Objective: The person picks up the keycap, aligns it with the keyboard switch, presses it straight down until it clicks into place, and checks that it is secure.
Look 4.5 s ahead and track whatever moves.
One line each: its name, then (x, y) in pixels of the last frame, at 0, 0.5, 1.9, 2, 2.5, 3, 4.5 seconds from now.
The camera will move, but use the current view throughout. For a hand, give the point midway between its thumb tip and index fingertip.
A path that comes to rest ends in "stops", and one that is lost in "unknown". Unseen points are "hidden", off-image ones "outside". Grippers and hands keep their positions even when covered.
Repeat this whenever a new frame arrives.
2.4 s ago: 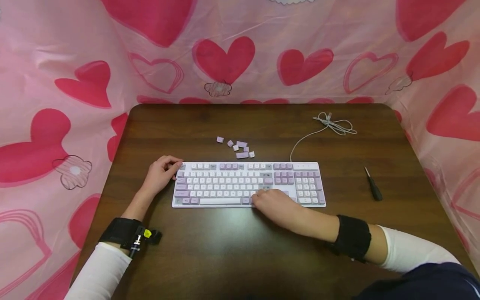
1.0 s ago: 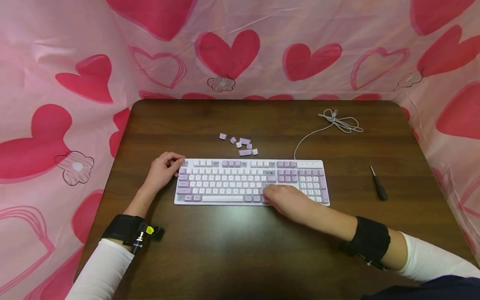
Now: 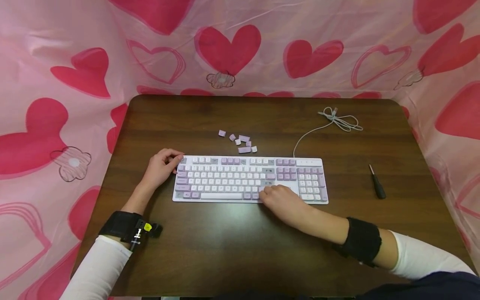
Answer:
right hand: (268, 200) (265, 200) (267, 192) (267, 192) (266, 192) (266, 170) (247, 150)

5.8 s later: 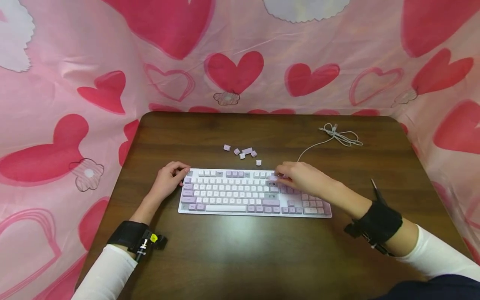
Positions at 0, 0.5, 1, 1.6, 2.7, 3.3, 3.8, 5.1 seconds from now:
long purple Enter keycap: (275, 178) (268, 195) (266, 197) (267, 195) (269, 194) stops
right hand: (277, 182) (275, 193) (263, 200) (266, 198) (270, 197) (270, 197) (269, 198) (255, 159)

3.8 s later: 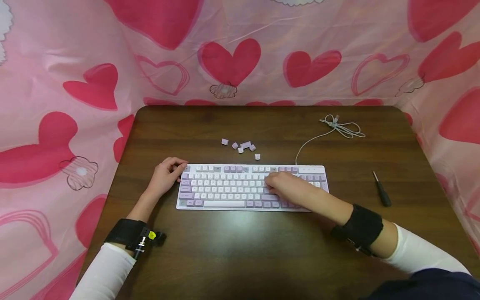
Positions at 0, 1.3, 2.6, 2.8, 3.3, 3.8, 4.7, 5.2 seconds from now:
long purple Backspace keycap: (246, 144) (246, 145) (256, 145) (257, 151) (272, 166) (272, 175) stops
right hand: (270, 194) (254, 154) (257, 147) (261, 153) (272, 169) (275, 178) stops

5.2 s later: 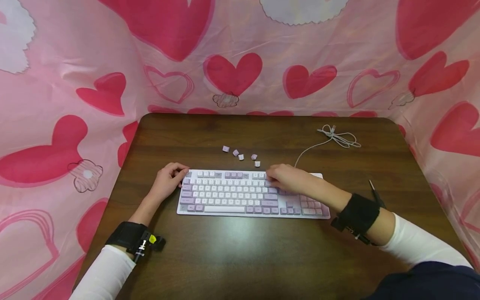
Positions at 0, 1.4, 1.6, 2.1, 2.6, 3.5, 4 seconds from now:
small white keycap: (257, 163) (257, 163) (257, 163) (257, 163) (257, 163) (257, 164) (268, 166)
right hand: (271, 185) (271, 186) (270, 186) (272, 178) (261, 166) (258, 165) (270, 169)

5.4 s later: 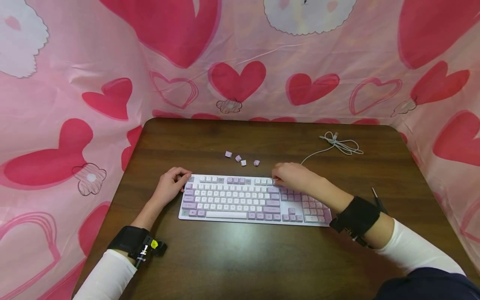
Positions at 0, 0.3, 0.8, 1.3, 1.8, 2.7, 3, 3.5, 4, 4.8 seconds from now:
right hand: (276, 184) (277, 184) (279, 184) (279, 184) (276, 186) (279, 185) (278, 184) (273, 177) (265, 164) (255, 162)

